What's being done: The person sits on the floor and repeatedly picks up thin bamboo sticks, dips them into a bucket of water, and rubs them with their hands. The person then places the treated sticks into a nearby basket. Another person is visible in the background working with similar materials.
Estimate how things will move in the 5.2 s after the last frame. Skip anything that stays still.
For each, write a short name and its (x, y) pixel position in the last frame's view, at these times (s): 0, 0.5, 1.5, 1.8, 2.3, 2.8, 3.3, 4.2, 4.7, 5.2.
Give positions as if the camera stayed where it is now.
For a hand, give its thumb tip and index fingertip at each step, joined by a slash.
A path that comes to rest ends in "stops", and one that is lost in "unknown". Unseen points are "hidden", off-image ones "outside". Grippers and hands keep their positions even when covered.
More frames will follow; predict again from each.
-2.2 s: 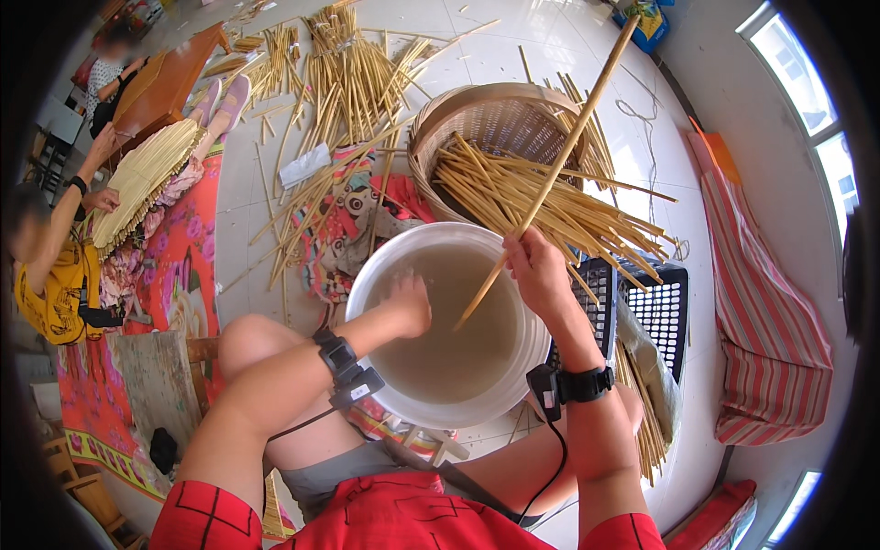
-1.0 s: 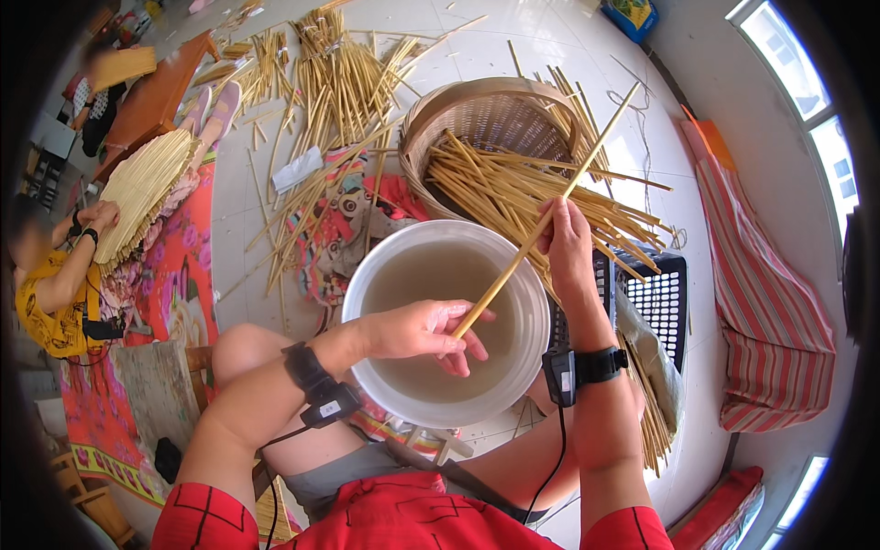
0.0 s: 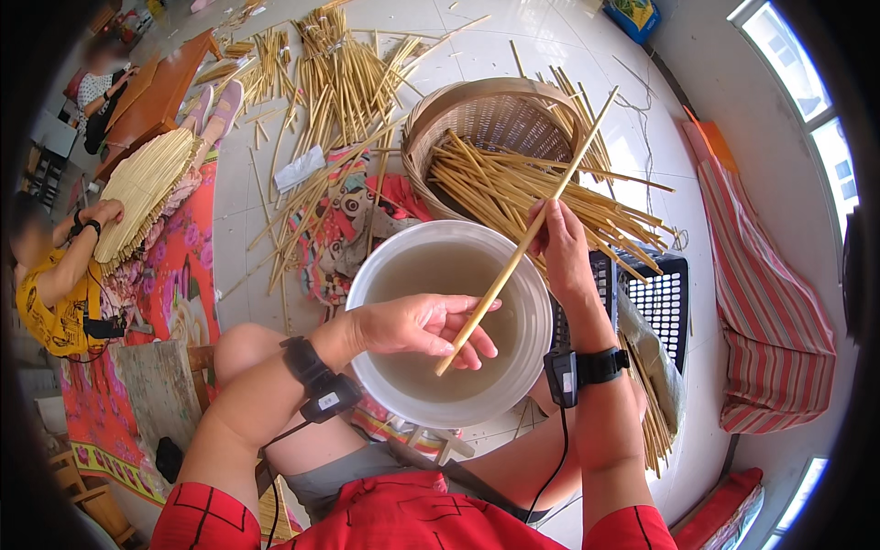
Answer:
thin bamboo stick: (531, 231) (530, 222) (541, 203) (534, 226) (585, 226) (604, 232) (672, 225) hidden hidden hidden
left hand: (454, 355)/(498, 304) (470, 318)/(488, 319) (433, 312)/(433, 275) (470, 302)/(476, 304) (446, 322)/(436, 322) (446, 304)/(429, 308) (435, 316)/(431, 305) (442, 322)/(435, 313) (431, 352)/(428, 331) (426, 341)/(417, 331)
right hand: (555, 198)/(532, 214) (543, 202)/(521, 222) (505, 235)/(501, 237) (542, 209)/(528, 221) (635, 192)/(615, 198) (667, 201)/(646, 208) (722, 235)/(704, 228) (487, 252)/(487, 257) (437, 361)/(448, 355) (441, 358)/(453, 364)

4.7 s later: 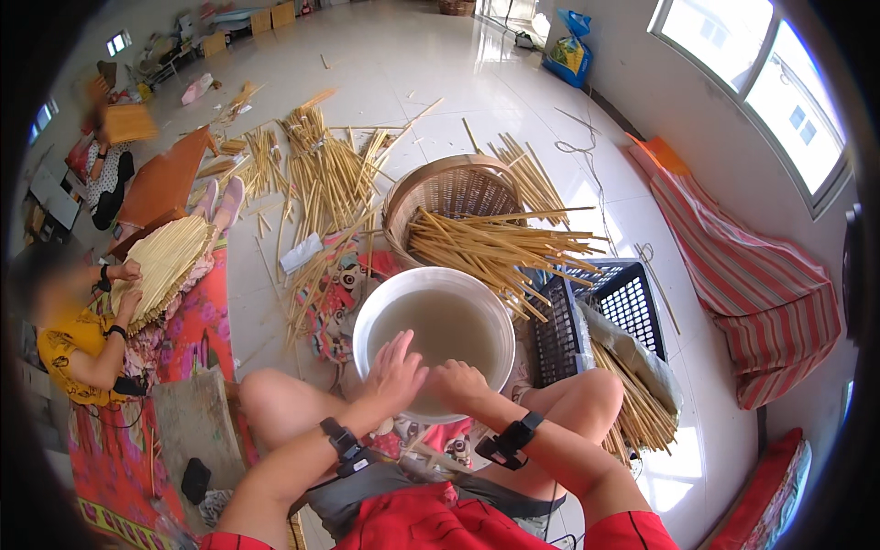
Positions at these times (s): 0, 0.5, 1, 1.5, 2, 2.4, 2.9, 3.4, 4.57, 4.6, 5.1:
thin bamboo stick: hidden hidden hidden hidden hidden hidden hidden hidden (748, 369) (753, 356) (531, 250)
left hand: (425, 372)/(419, 356) (418, 363)/(411, 356) (417, 365)/(409, 358) (415, 368)/(409, 361) (419, 371)/(413, 359) (411, 370)/(409, 353) (396, 368)/(408, 337) (394, 366)/(399, 346) (407, 368)/(408, 352) (407, 368)/(408, 352) (414, 351)/(416, 331)
right hand: (432, 384)/(441, 380) (432, 375)/(444, 381) (433, 373)/(443, 382) (429, 374)/(439, 383) (430, 377)/(440, 385) (430, 380)/(438, 370) (448, 380)/(447, 354) (627, 403)/(632, 401) (695, 425)/(691, 432) (693, 411)/(689, 419) (459, 317)/(458, 315)

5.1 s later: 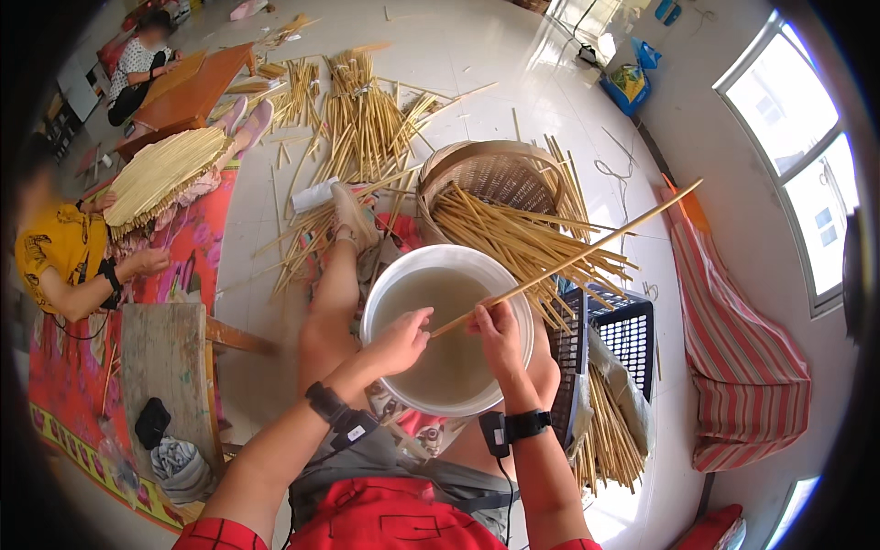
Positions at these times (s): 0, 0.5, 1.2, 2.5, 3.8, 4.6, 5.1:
thin bamboo stick: (571, 260) (561, 305) (573, 336) (579, 299) (569, 294) (572, 289) (580, 301)
left hand: (423, 330)/(429, 309) (424, 344)/(428, 338) (450, 320)/(452, 313) (460, 344)/(466, 350) (465, 358)/(480, 349) (477, 339)/(475, 352) (487, 337)/(497, 338)
right hand: (480, 306)/(478, 305) (536, 311)/(530, 312) (494, 330)/(498, 331) (556, 299)/(548, 312) (536, 304)/(526, 317) (509, 309)/(499, 319) (545, 308)/(531, 317)

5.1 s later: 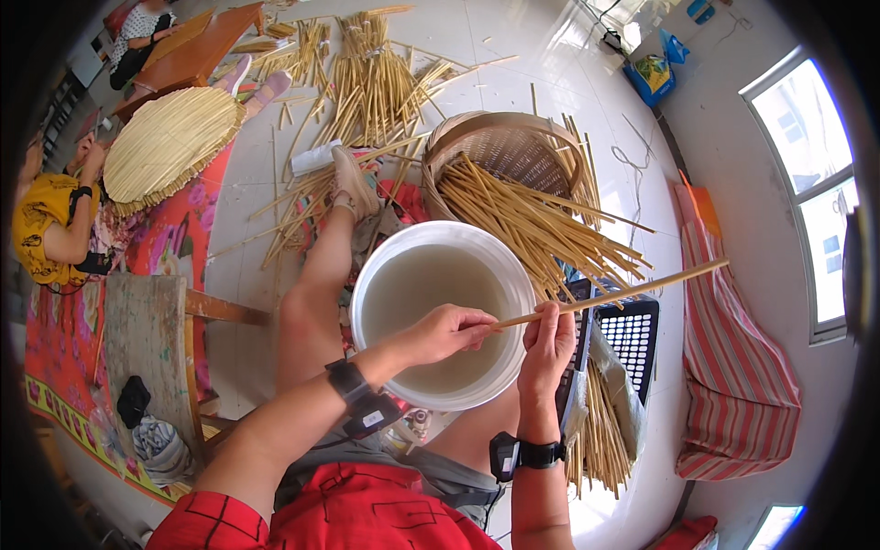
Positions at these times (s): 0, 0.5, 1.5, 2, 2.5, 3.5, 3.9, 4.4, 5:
thin bamboo stick: (594, 301) (602, 309) (544, 322) (559, 326) (533, 330) (547, 319) (564, 325) (551, 321) (605, 334)
left hand: (489, 329)/(499, 330) (474, 334)/(488, 335) (511, 327)/(509, 326) (427, 286)/(425, 268) (473, 314)/(477, 325) (505, 330)/(504, 326) (407, 313)/(405, 286) (500, 328)/(501, 326) (456, 336)/(471, 332)
right hand: (556, 304)/(538, 311) (591, 301)/(579, 314) (526, 314)/(518, 322) (556, 321)/(551, 323) (505, 328)/(499, 326) (528, 317)/(521, 318) (548, 320)/(542, 323) (527, 322)/(518, 320) (660, 326)/(641, 332)

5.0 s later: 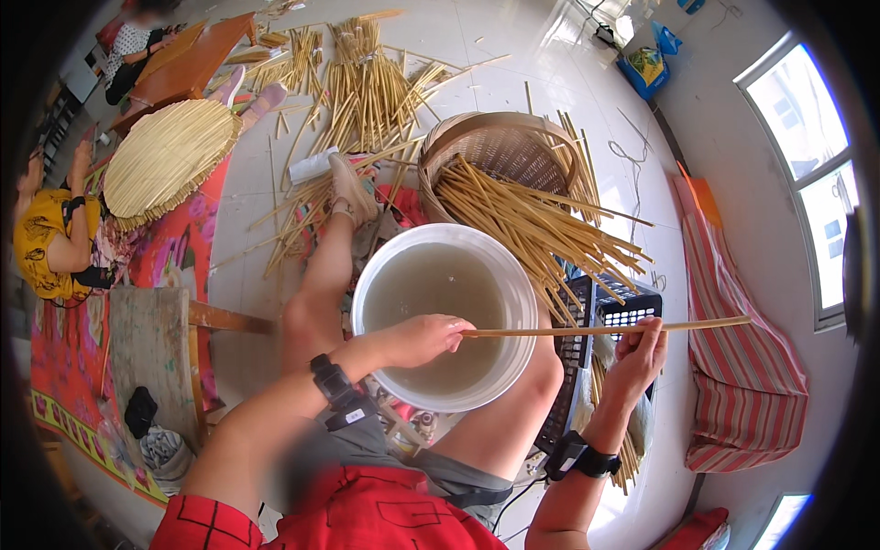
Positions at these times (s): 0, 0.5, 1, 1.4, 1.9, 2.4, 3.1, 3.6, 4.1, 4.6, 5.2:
thin bamboo stick: (605, 330) (593, 331) (593, 333) (576, 329) (535, 324) (541, 331) (545, 336) (587, 338) (606, 353) (563, 346) (537, 325)
left hand: (457, 337)/(472, 333) (458, 326)/(456, 327) (449, 333)/(463, 327) (413, 304)/(405, 275) (500, 321)/(499, 329) (482, 337)/(473, 335) (450, 338)/(458, 314) (454, 337)/(447, 329) (424, 319)/(419, 318) (447, 318)/(456, 321) (459, 311)/(471, 298)
right hand: (660, 319)/(642, 326) (665, 323)/(649, 332) (665, 326)/(650, 333) (605, 321)/(592, 323) (514, 325)/(508, 320) (537, 326)/(523, 327) (532, 333)/(523, 336) (602, 327)/(581, 333) (717, 360)/(686, 364) (673, 369)/(657, 374) (645, 357)/(626, 356)

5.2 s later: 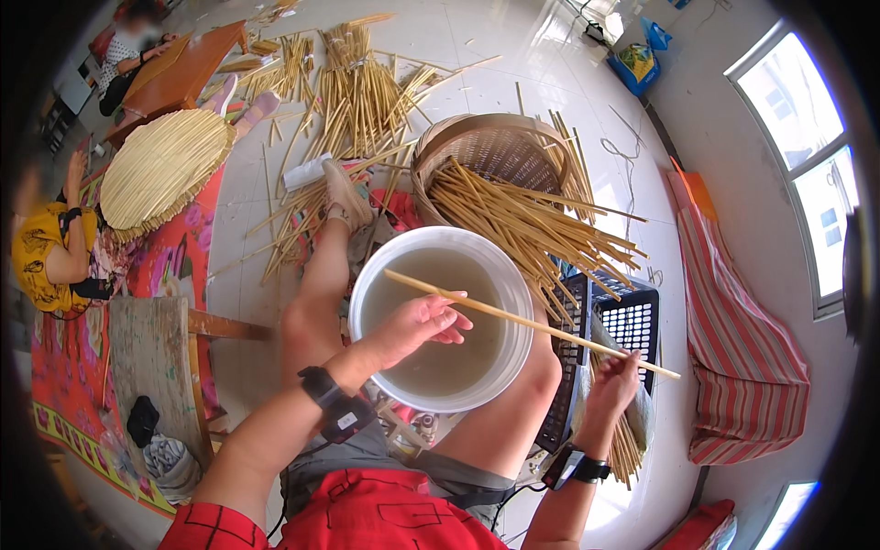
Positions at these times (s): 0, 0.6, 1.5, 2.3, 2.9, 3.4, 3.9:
thin bamboo stick: (533, 324) (403, 231) (379, 218) (405, 214) (428, 227) (439, 224) (450, 241)
left hand: (455, 313)/(467, 299) (431, 240)/(442, 253) (414, 295)/(408, 291) (414, 286)/(403, 290) (417, 290)/(402, 292) (422, 290)/(407, 290) (430, 303)/(418, 301)
right hand: (642, 352)/(623, 352) (501, 340)/(480, 338) (447, 376)/(452, 371) (451, 356)/(462, 362) (453, 353)/(463, 361) (456, 350)/(469, 359) (457, 338)/(470, 333)

